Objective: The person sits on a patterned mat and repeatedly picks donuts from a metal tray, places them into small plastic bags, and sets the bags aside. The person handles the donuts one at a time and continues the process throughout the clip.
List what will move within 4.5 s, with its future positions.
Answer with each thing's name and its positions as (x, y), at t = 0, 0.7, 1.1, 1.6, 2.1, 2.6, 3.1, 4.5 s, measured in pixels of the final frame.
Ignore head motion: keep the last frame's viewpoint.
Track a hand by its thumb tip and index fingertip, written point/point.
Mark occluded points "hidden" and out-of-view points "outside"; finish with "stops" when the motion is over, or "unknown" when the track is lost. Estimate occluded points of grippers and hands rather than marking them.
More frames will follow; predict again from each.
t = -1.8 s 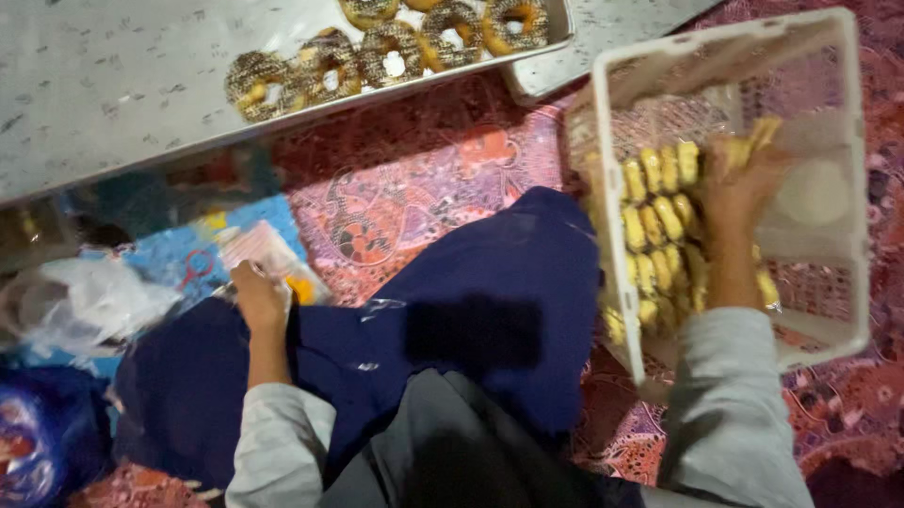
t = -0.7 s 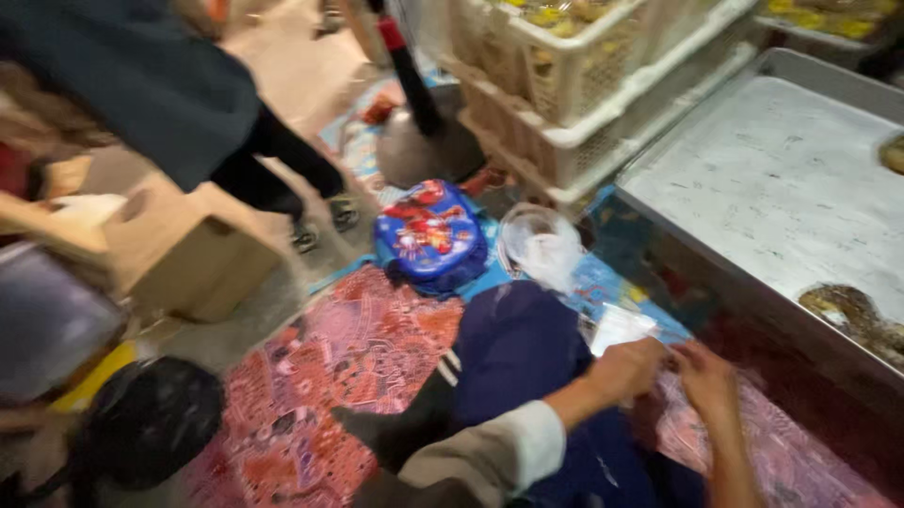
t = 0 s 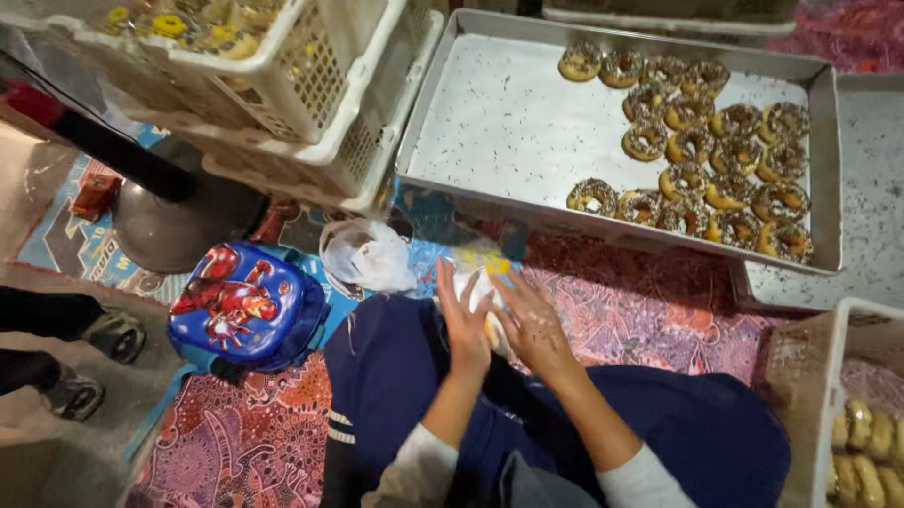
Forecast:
chocolate sprinkle donut: (592, 199) (571, 182) (434, 285) (400, 326) (395, 388) (390, 378) (400, 379) (413, 375)
small clear bag with yellow logo: (483, 275) (402, 268) (407, 272) (393, 319) (392, 376) (389, 370) (399, 370) (414, 366)
left hand: (488, 303)/(472, 281) (364, 261)/(389, 251) (366, 274)/(388, 253) (434, 355)/(413, 330) (374, 357)/(384, 345) (371, 349)/(382, 340) (380, 347)/(393, 344) (390, 358)/(400, 350)
right hand: (495, 315)/(494, 286) (576, 206)/(588, 169) (444, 311)/(444, 274) (425, 326)/(413, 296) (391, 375)/(397, 370) (388, 358)/(377, 342) (399, 348)/(393, 330) (465, 306)/(465, 284)

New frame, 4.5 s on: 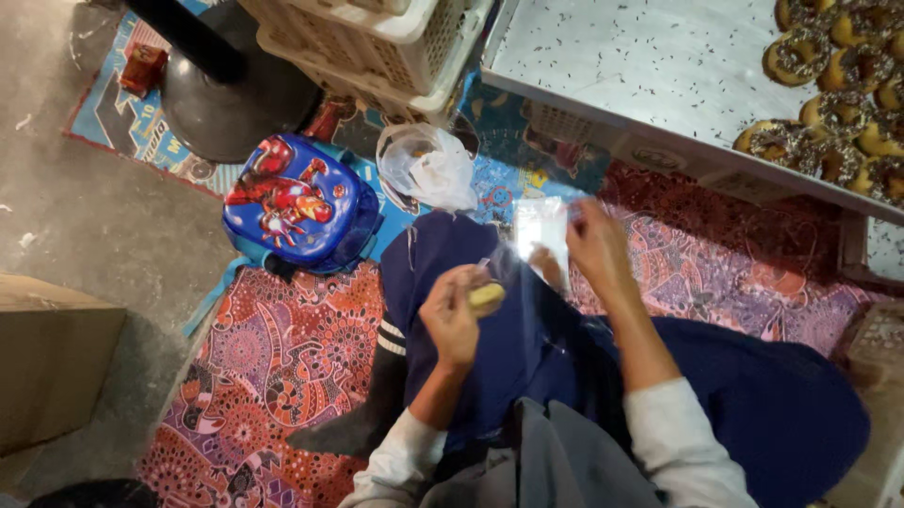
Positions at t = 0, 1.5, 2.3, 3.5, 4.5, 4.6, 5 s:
chocolate sprinkle donut: (484, 296) (561, 261) (638, 283) stops
chocolate sprinkle donut: (770, 143) (770, 143) (770, 143) (785, 132) (587, 217) (596, 225) (576, 198)
small clear bag with yellow logo: (487, 288) (561, 261) (638, 283) stops
small clear bag with yellow logo: hidden hidden (589, 181) (575, 183) (534, 174) (530, 175) (576, 180)
left hand: (463, 275)/(474, 269) (542, 251)/(540, 242) (585, 196)/(583, 188) (564, 170)/(558, 168) (528, 164)/(531, 148) (530, 166)/(530, 151) (589, 209)/(560, 169)
right hand: (548, 236)/(552, 212) (576, 257)/(579, 247) (627, 195)/(622, 193) (736, 121)/(779, 107) (587, 243)/(609, 199) (590, 244)/(612, 201) (581, 230)/(605, 182)

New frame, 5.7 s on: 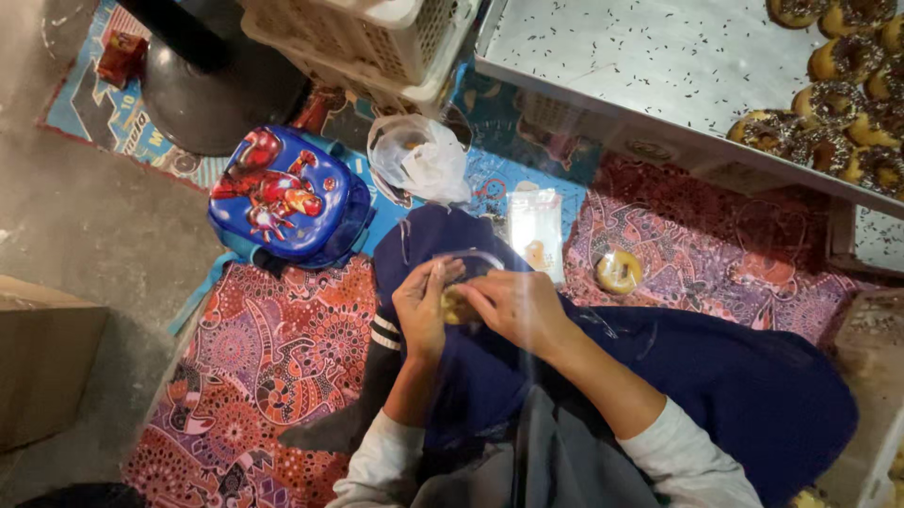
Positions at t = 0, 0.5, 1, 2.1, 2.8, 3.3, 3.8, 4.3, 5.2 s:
chocolate sprinkle donut: (458, 303) (461, 288) (476, 286) (476, 271) hidden hidden (632, 260) stops
chocolate sprinkle donut: (763, 134) (763, 134) (763, 134) (763, 134) (763, 134) (763, 134) (763, 134) (761, 125) (764, 106)
small clear bag with yellow logo: (463, 289) (461, 285) (475, 279) (475, 269) hidden hidden (632, 260) stops
small clear bag with yellow logo: hidden hidden hidden hidden (541, 224) (571, 200) (599, 182) (549, 192) (535, 186)
left hand: (439, 264)/(449, 256) (434, 272)/(444, 261) (438, 261)/(449, 258) (441, 264)/(445, 268) (538, 217)/(536, 217) (561, 189)/(565, 174) (588, 200)/(572, 165) (534, 162)/(543, 169) (508, 166)/(534, 168)
right hand: (466, 286)/(463, 277) (534, 237)/(535, 226) (487, 256)/(479, 250) (492, 244)/(503, 260) (625, 228)/(651, 216) (626, 195)/(638, 178) (607, 226)/(612, 200) (778, 131)/(801, 101) (753, 146)/(776, 92)

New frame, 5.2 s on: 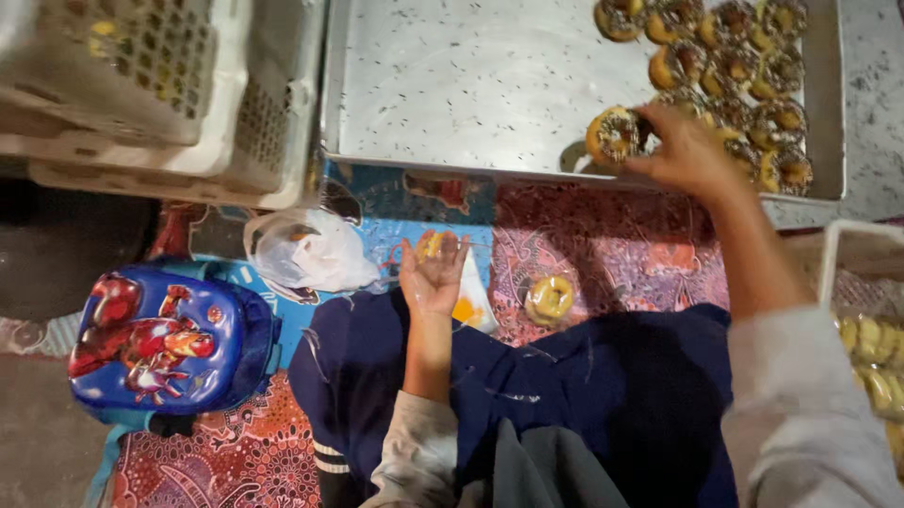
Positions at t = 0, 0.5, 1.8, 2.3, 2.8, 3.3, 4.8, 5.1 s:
chocolate sprinkle donut: (545, 310) (545, 310) (545, 310) (545, 310) (545, 310) (545, 310) (590, 311) hidden
chocolate sprinkle donut: (551, 295) (551, 295) (551, 295) (551, 295) (551, 295) (551, 295) (593, 295) hidden
chocolate sprinkle donut: (616, 135) (457, 283) hidden hidden (377, 393) (396, 391) (595, 279) hidden
small clear bag with yellow logo: (545, 310) (545, 310) (545, 310) (545, 310) (545, 310) (545, 310) (590, 311) hidden
small clear bag with yellow logo: (551, 295) (551, 295) (551, 295) (551, 295) (551, 295) (551, 295) (593, 295) hidden
small clear bag with yellow logo: (435, 253) (421, 258) (374, 396) (378, 398) (373, 390) (395, 385) (594, 278) hidden
left hand: (400, 243)/(427, 236) (392, 264)/(413, 232) (374, 395)/(375, 377) (369, 389)/(366, 370) (342, 390)/(346, 375) (356, 382)/(369, 368) (575, 301)/(575, 288) (492, 284)/(479, 269)
right hand: (618, 176)/(623, 118) (466, 304)/(477, 261) (377, 386)/(349, 365) (392, 401)/(365, 381) (443, 341)/(437, 316) (410, 350)/(390, 348) (600, 298)/(594, 278) (676, 325)/(679, 305)

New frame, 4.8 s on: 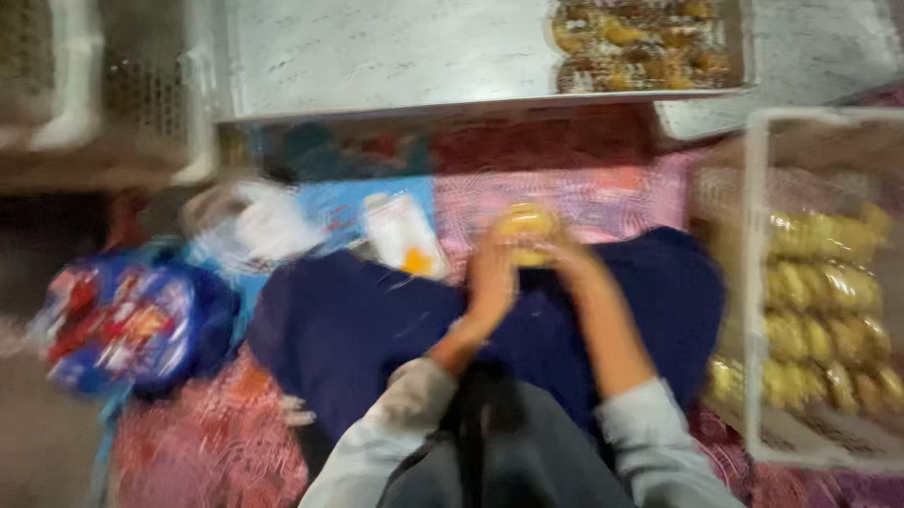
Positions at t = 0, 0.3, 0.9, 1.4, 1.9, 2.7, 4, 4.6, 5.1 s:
chocolate sprinkle donut: hidden hidden hidden hidden hidden (473, 68) (327, 307) (291, 413) (312, 364)
small clear bag with yellow logo: hidden (375, 249) (392, 247) (423, 283) (408, 249) (192, 217) (305, 304) (286, 387) (313, 356)
left hand: (504, 244)/(506, 233) (433, 243)/(419, 230) (435, 253)/(429, 231) (422, 272)/(400, 247) (425, 276)/(406, 264) (156, 215)/(173, 198) (373, 317)/(338, 298) (294, 347)/(304, 335) (287, 355)/(281, 340)
right hand: (532, 240)/(529, 223) (606, 254)/(611, 236) (427, 218)/(423, 198) (443, 253)/(434, 233) (439, 276)/(433, 238) (495, 104)/(516, 38) (370, 294)/(350, 253) (302, 373)/(288, 364) (364, 326)/(351, 302)

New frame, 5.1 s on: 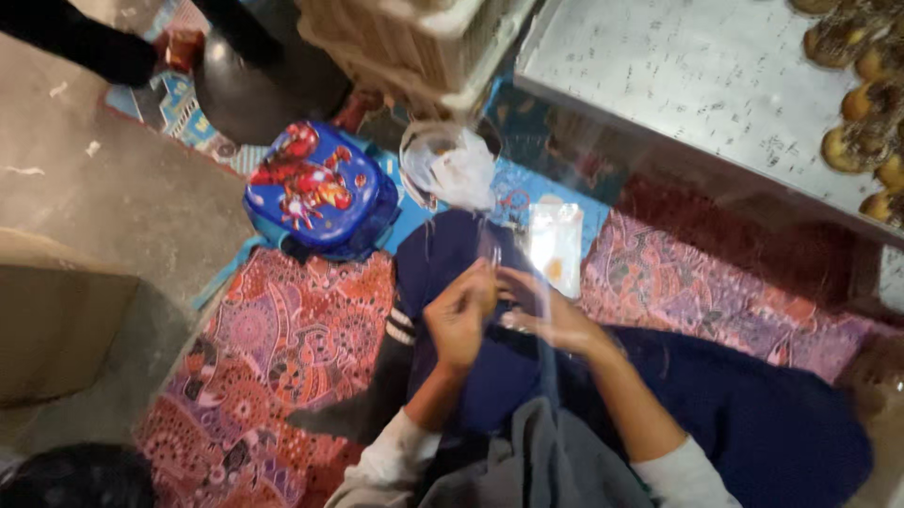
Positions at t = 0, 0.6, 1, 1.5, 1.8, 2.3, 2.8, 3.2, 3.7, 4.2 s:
chocolate sprinkle donut: (497, 299) (467, 268) (560, 293) (649, 299) stops
chocolate sprinkle donut: (855, 145) (855, 145) (855, 145) (855, 145) (855, 145) (855, 145) (855, 145) (855, 145) (644, 215) (584, 218)
small clear bag with yellow logo: (497, 294) (467, 267) (560, 293) (649, 299) stops
small clear bag with yellow logo: hidden hidden hidden (555, 241) (576, 243) (607, 257) (650, 223) (596, 213) (557, 187) (564, 208)
left hand: (468, 282)/(468, 267) (436, 276)/(442, 281) (539, 287)/(533, 289) (560, 254)/(564, 248) (583, 236)/(570, 195) (602, 244)/(606, 239) (630, 253)/(633, 235) (578, 189)/(587, 192) (526, 172)/(558, 162) (601, 280)/(573, 226)
right hand: (518, 300)/(514, 274) (499, 263)/(493, 266) (569, 283)/(582, 270) (616, 247)/(631, 235) (597, 235)/(596, 228) (628, 246)/(627, 235) (640, 251)/(653, 220) (797, 182)/(867, 176) (647, 241)/(661, 196) (586, 241)/(597, 197)

